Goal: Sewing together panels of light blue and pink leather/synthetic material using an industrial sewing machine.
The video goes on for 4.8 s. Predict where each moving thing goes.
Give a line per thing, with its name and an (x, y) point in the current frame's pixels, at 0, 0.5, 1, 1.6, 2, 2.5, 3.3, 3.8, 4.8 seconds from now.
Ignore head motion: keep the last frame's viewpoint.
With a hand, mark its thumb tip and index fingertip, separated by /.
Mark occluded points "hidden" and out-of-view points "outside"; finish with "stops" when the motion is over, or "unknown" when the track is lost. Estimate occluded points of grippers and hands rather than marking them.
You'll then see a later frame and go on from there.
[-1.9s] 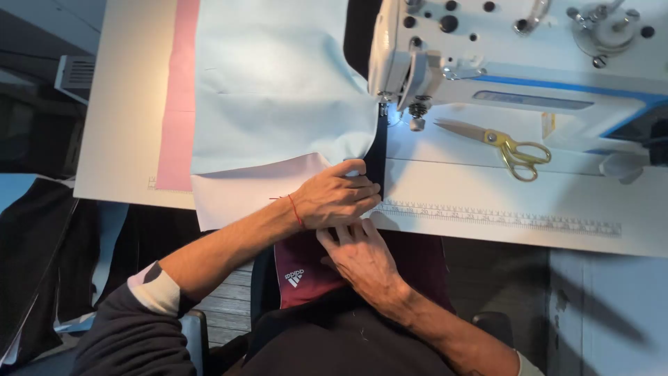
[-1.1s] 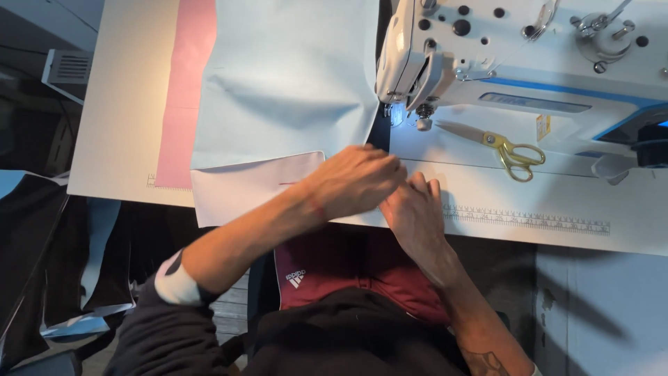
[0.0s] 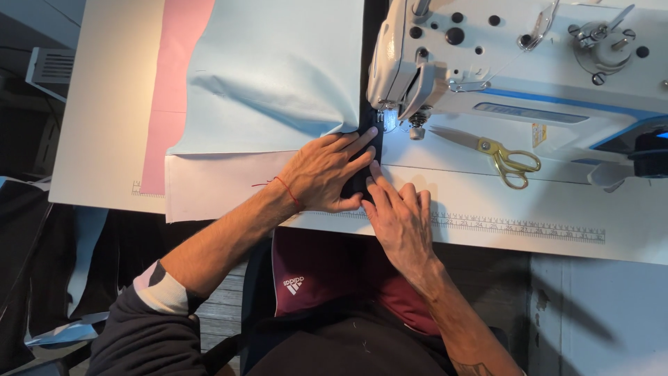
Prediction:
light blue, pink and black leather panel assembly: (269, 76) (273, 67) (276, 57) (274, 69) (275, 67) (277, 69) (278, 62) (281, 50) (287, 34)
left hand: (361, 199)/(365, 152) (363, 185)/(366, 138) (360, 188)/(370, 135) (356, 185)/(362, 176) (354, 188)/(361, 182) (350, 198)/(365, 194) (353, 189)/(366, 178) (357, 177)/(370, 167) (355, 158)/(371, 147)
right hand: (364, 207)/(373, 189) (367, 194)/(375, 178) (366, 192)/(376, 169) (336, 245)/(352, 213) (314, 244)/(336, 201) (360, 224)/(367, 198) (366, 220)/(379, 188) (367, 212)/(383, 175) (367, 194)/(385, 156)

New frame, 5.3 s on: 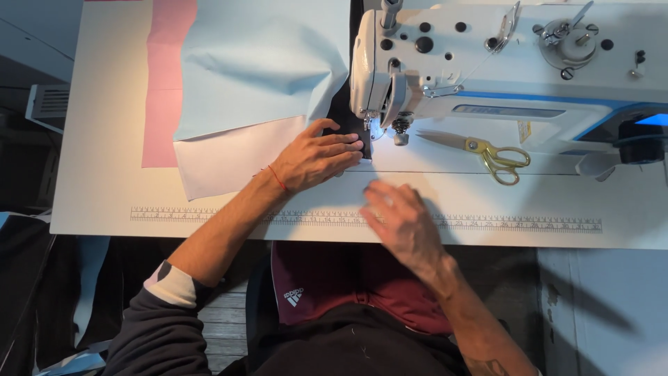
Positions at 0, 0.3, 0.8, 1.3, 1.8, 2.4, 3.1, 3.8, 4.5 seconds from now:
left hand: (344, 169)/(357, 157) (347, 165)/(355, 160) (344, 170)/(357, 160) (347, 176)/(361, 166) (343, 164)/(356, 157) (340, 169)/(355, 161) (341, 167)/(358, 160) (347, 172)/(359, 158) (353, 155)/(360, 147)
right hand: (364, 216)/(366, 195) (330, 231)/(336, 195) (361, 208)/(372, 173) (367, 217)/(365, 201) (303, 231)/(326, 178) (299, 221)/(316, 179) (369, 199)/(371, 166) (367, 194)/(374, 164) (368, 184)/(374, 153)

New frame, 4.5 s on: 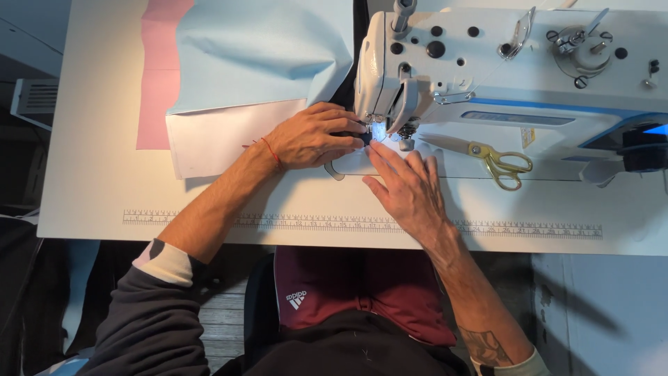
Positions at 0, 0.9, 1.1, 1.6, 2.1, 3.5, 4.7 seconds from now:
light blue, pink and black leather panel assembly: (258, 47) (261, 38) (263, 36) (250, 38) (236, 60) (251, 262) (239, 262)
left hand: (351, 153)/(358, 145) (350, 137)/(359, 130) (350, 136)/(360, 129) (341, 141)/(354, 132) (181, 123)/(153, 89) (338, 215)/(365, 201) (336, 226)/(343, 167)
right hand: (366, 183)/(372, 151) (463, 163)/(467, 148) (492, 164)/(499, 149) (447, 171)/(454, 154) (366, 266)/(362, 250) (386, 277)/(376, 281) (354, 321)/(353, 311)

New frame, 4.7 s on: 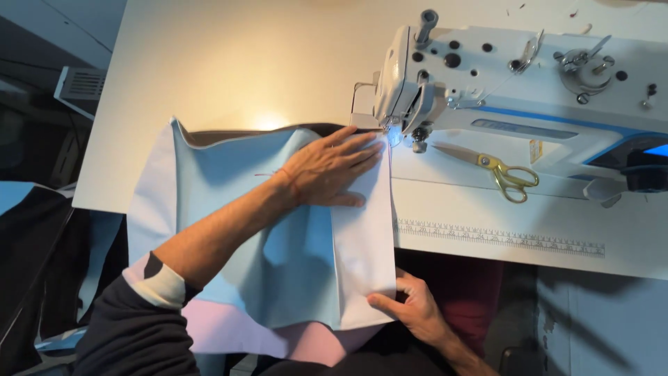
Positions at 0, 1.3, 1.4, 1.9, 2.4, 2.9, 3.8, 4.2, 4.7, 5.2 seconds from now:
light blue, pink and black leather panel assembly: (266, 230) (265, 233) (262, 235) (260, 233) (262, 219) (252, 216) (239, 226) (241, 218) (240, 205) (239, 196)
left hand: (363, 204)/(376, 148) (352, 187)/(362, 146) (338, 182)/(362, 148) (328, 137)/(343, 140) (375, 182)/(380, 144) (370, 199)/(381, 149) (354, 210)/(359, 169) (357, 208)/(366, 165) (358, 194)/(363, 150) (359, 217)/(368, 162)
right hand: (371, 298)/(369, 290) (382, 278)/(371, 280) (382, 277)/(372, 279) (357, 293)/(355, 286) (357, 289)/(357, 283) (354, 278)/(347, 271) (347, 288)/(343, 275) (347, 289)/(345, 281) (350, 276)/(353, 272) (349, 274)/(348, 275)

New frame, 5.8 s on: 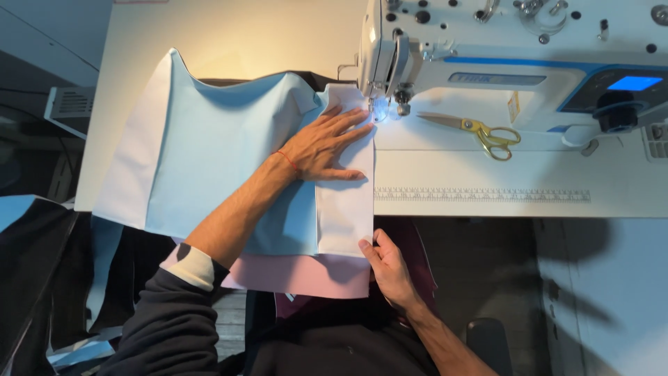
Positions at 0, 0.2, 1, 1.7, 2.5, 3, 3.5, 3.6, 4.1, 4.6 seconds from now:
light blue, pink and black leather panel assembly: (240, 169) (243, 164) (244, 141) (241, 136) (241, 122) (242, 116) (245, 109) (246, 106) (244, 91) (246, 73)
left hand: (361, 179)/(370, 124) (363, 174)/(364, 125) (366, 159)/(367, 112) (360, 180)/(366, 122) (359, 172)/(365, 118) (353, 207)/(365, 156) (358, 204)/(368, 151) (358, 200)/(368, 147) (360, 185)/(368, 133) (360, 168)/(368, 116)
right hand: (362, 243)/(361, 248) (365, 239)/(361, 246) (366, 226)/(362, 232) (364, 229)/(359, 232) (365, 239)/(357, 236) (364, 240)/(359, 237) (370, 237)/(377, 220) (369, 237)/(372, 218) (371, 235)/(371, 212) (365, 229)/(367, 208)

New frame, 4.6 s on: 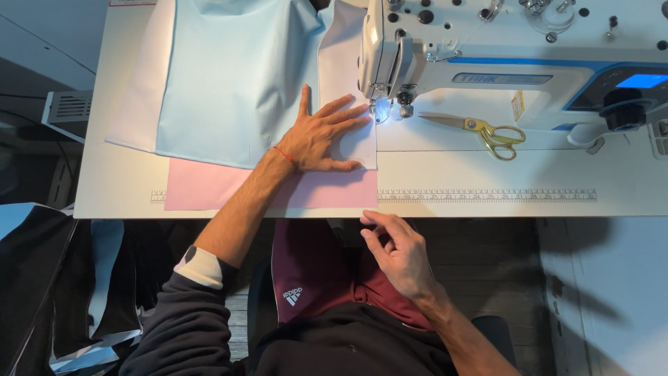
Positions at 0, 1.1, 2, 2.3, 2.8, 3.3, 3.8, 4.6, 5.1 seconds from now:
light blue, pink and black leather panel assembly: (242, 79) (247, 60) (247, 50) (246, 48) (243, 44) (245, 57) (229, 76) (125, 167) (121, 165)
gold-handled scissors: (479, 125) (479, 125) (479, 125) (479, 125) (479, 125) (479, 125) (469, 145) (351, 220) (288, 189)
left hand: (359, 171)/(366, 119) (363, 138)/(361, 92) (365, 115)/(366, 66) (365, 109)/(365, 63) (363, 106)/(367, 56) (367, 125)/(368, 88) (356, 136)/(346, 85) (264, 186)/(254, 162) (259, 190)/(247, 165)
right hand: (365, 233)/(367, 212) (379, 212)/(391, 174) (524, 162)/(588, 135) (525, 161)/(591, 135) (539, 159)/(569, 141) (416, 123)/(425, 103) (489, 179)/(491, 153) (377, 226)/(362, 244) (308, 192)/(308, 212)

